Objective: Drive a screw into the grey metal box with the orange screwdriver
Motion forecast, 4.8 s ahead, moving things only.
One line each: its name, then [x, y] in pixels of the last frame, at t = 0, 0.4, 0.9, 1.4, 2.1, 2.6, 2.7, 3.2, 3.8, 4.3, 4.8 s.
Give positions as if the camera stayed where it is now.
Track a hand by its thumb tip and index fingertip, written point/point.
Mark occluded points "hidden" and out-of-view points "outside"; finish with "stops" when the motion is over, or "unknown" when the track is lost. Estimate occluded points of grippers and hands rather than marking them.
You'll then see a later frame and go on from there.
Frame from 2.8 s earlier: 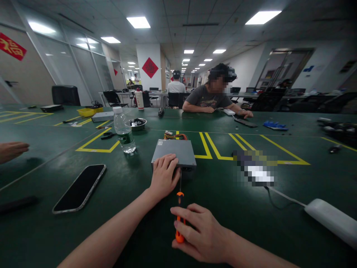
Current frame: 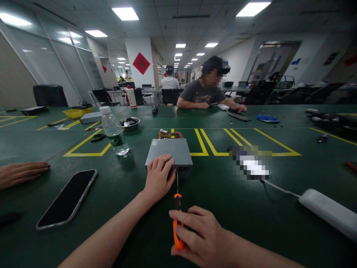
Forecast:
right hand: [176, 255]/[175, 234] [176, 254]/[173, 233] [174, 255]/[175, 234] [175, 255]/[176, 232] [172, 251]/[166, 231] [173, 249]/[168, 231] [174, 249]/[173, 233] stops

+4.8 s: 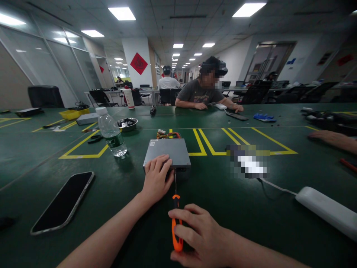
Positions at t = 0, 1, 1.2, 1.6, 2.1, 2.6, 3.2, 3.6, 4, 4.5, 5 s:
right hand: [175, 257]/[174, 235] [172, 249]/[166, 232] [176, 251]/[166, 233] [175, 257]/[173, 232] [175, 256]/[170, 235] [174, 257]/[168, 234] [173, 257]/[176, 239] [173, 255]/[169, 237] [174, 250]/[168, 239] [175, 251]/[173, 237] [176, 251]/[174, 235]

